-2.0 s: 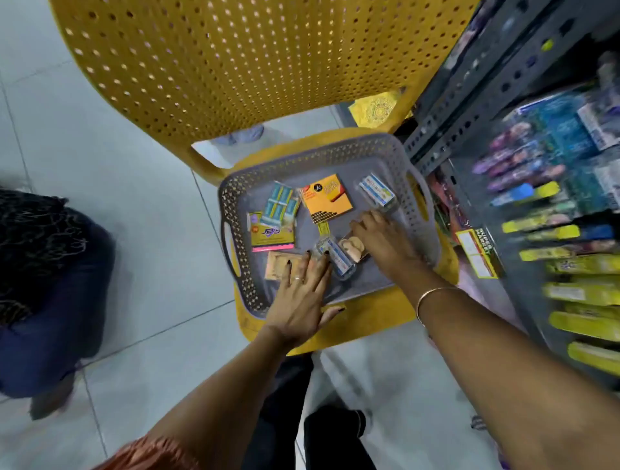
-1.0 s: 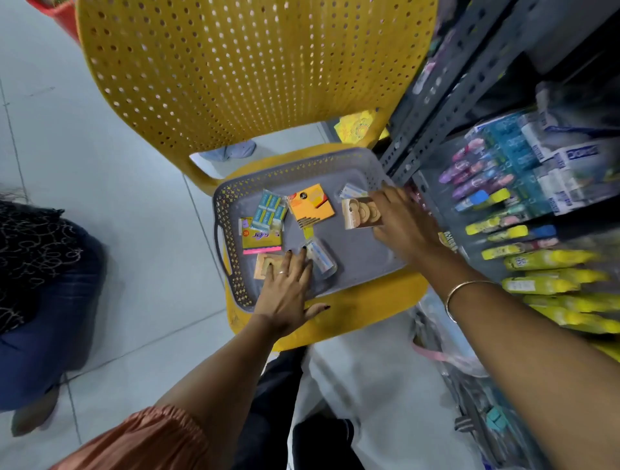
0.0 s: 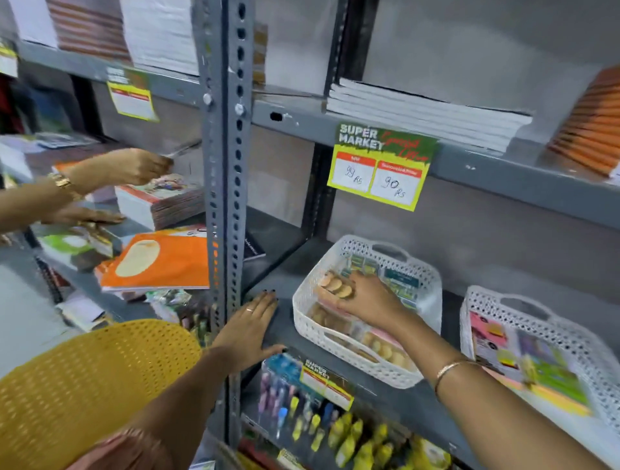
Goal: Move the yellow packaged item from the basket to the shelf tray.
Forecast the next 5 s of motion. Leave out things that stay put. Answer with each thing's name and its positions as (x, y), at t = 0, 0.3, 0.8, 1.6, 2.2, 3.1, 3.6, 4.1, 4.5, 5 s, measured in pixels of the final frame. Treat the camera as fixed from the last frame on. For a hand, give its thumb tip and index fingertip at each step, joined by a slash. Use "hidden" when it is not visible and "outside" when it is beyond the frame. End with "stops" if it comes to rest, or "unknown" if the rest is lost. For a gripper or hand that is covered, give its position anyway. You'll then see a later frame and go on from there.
brown biscuit-shaped eraser pack: (335, 286) (327, 309) (325, 312) (331, 316) stops
pale yellow eraser pack: outside outside outside outside outside outside (270, 320) (379, 324) (382, 339) (382, 340)
left hand: (287, 340)/(266, 314) (288, 348)/(279, 305) (291, 347)/(278, 312) (192, 422)/(182, 393) outside outside (236, 339)/(227, 320) (299, 338)/(284, 294) (300, 352)/(291, 300) (301, 353)/(292, 299)
right hand: (322, 295)/(346, 295) (316, 319)/(334, 305) (322, 323)/(326, 294) (223, 421)/(229, 410) outside outside (274, 338)/(277, 305) (371, 343)/(382, 315) (378, 356)/(381, 320) (379, 358)/(377, 325)

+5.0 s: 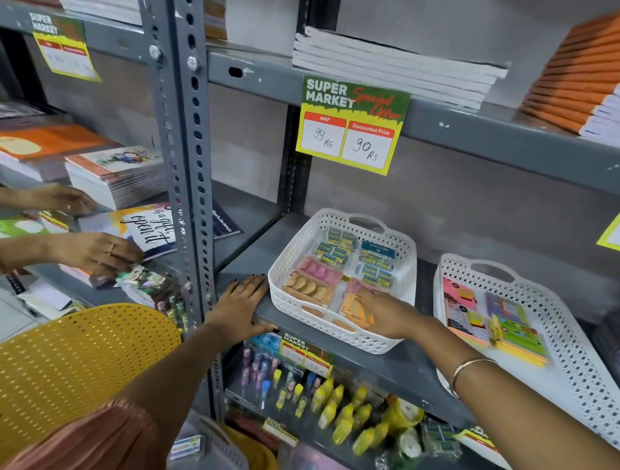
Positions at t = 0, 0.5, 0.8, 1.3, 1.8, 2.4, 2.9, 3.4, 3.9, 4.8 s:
orange sticky note pack: outside outside outside outside outside outside (166, 339) (407, 233) (504, 333) (473, 367)
left hand: (279, 327)/(269, 275) (237, 338)/(233, 312) (133, 461)/(124, 443) outside outside outside (157, 431)/(138, 402) (374, 328)/(358, 280) (473, 378)/(446, 332) (442, 402)/(425, 350)
right hand: (356, 327)/(354, 296) (262, 344)/(275, 349) (191, 467)/(193, 453) outside outside outside/(139, 454) (178, 361)/(184, 309) (403, 264)/(413, 225) (503, 365)/(510, 316) (480, 388)/(467, 344)

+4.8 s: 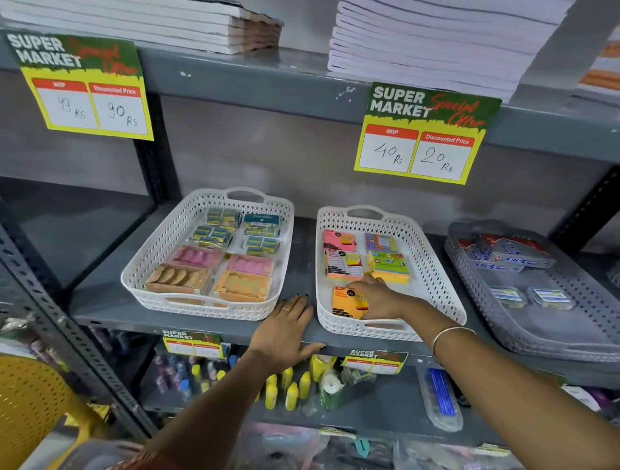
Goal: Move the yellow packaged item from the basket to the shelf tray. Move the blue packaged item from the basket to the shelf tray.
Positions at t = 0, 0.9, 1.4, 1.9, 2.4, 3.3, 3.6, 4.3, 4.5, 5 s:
blue eraser pack: outside outside outside outside outside outside (52, 292) (255, 235) (255, 238) (257, 242)
left hand: (324, 340)/(311, 300) (313, 351)/(306, 316) outside outside outside outside (115, 379)/(89, 355) (152, 326)/(134, 292) stops
right hand: (358, 317)/(346, 283) (323, 273)/(327, 240) (94, 335)/(85, 304) outside outside (10, 448)/outside (61, 320)/(58, 284) (255, 251)/(259, 237) (256, 255)/(259, 241) (263, 258)/(258, 238)

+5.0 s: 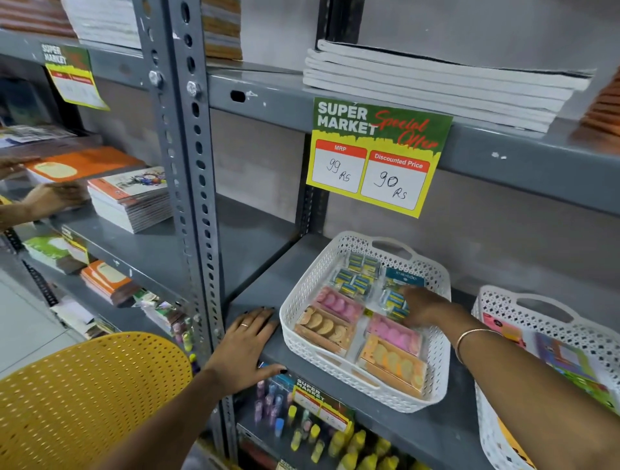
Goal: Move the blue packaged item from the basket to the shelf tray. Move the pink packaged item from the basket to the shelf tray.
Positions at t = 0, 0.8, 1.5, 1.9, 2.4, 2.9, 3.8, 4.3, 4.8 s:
yellow and pink sticky note pack: outside outside outside outside outside (203, 392) outside outside outside
left hand: (285, 367)/(276, 320) (224, 411)/(218, 371) outside outside outside (177, 446)/(165, 398) outside/(478, 384) outside/(464, 401) outside/(465, 400)
right hand: (403, 325)/(398, 299) (220, 403)/(242, 390) outside outside outside (218, 420)/(233, 358) outside outside/(613, 450) outside/(598, 443)

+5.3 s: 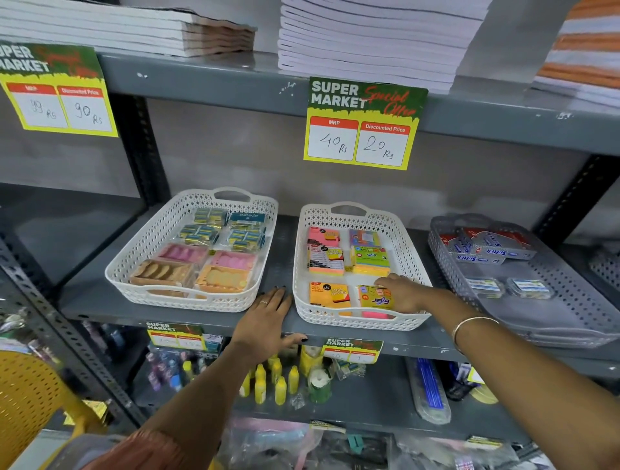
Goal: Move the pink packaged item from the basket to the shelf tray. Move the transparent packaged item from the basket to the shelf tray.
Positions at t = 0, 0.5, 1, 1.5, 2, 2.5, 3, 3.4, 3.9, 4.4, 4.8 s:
yellow and pink sticky note pack: (376, 299) hidden hidden hidden hidden hidden hidden (399, 301) stops
small clear box with blue label: outside outside outside outside outside (86, 397) (222, 242) (457, 248) (521, 303) (512, 312) (512, 312)
left hand: (307, 334)/(291, 287) (234, 377)/(216, 344) outside outside outside outside (187, 302)/(160, 275) (449, 301)/(411, 268) (490, 352)/(456, 310) (479, 350)/(457, 308) (479, 349)/(457, 306)
right hand: (380, 309)/(374, 279) (266, 248)/(259, 226) (73, 453)/(59, 432) outside outside (96, 408)/(82, 379) (236, 261)/(225, 227) (467, 265)/(451, 238) (526, 312)/(512, 289) (516, 326)/(502, 302) (516, 325)/(501, 301)

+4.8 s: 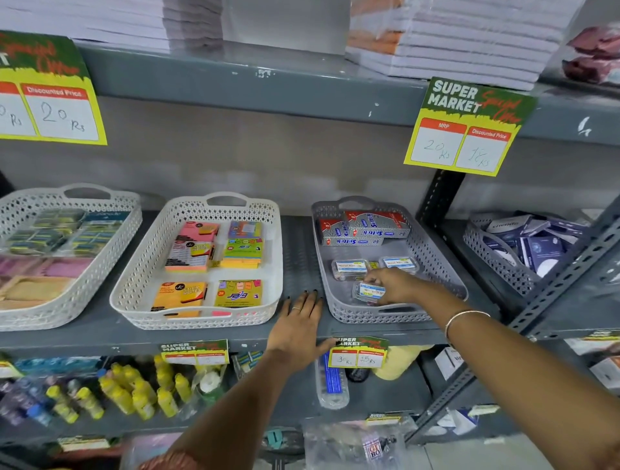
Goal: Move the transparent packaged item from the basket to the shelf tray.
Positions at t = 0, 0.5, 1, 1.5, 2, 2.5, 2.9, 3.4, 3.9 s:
left hand: (336, 333)/(321, 291) (337, 333)/(321, 291) (336, 333)/(321, 290) (318, 351)/(306, 309) (6, 448)/outside outside outside outside outside
right hand: (375, 305)/(367, 282) (375, 304)/(355, 283) (372, 304)/(352, 284) (318, 257)/(315, 232) outside outside outside outside outside

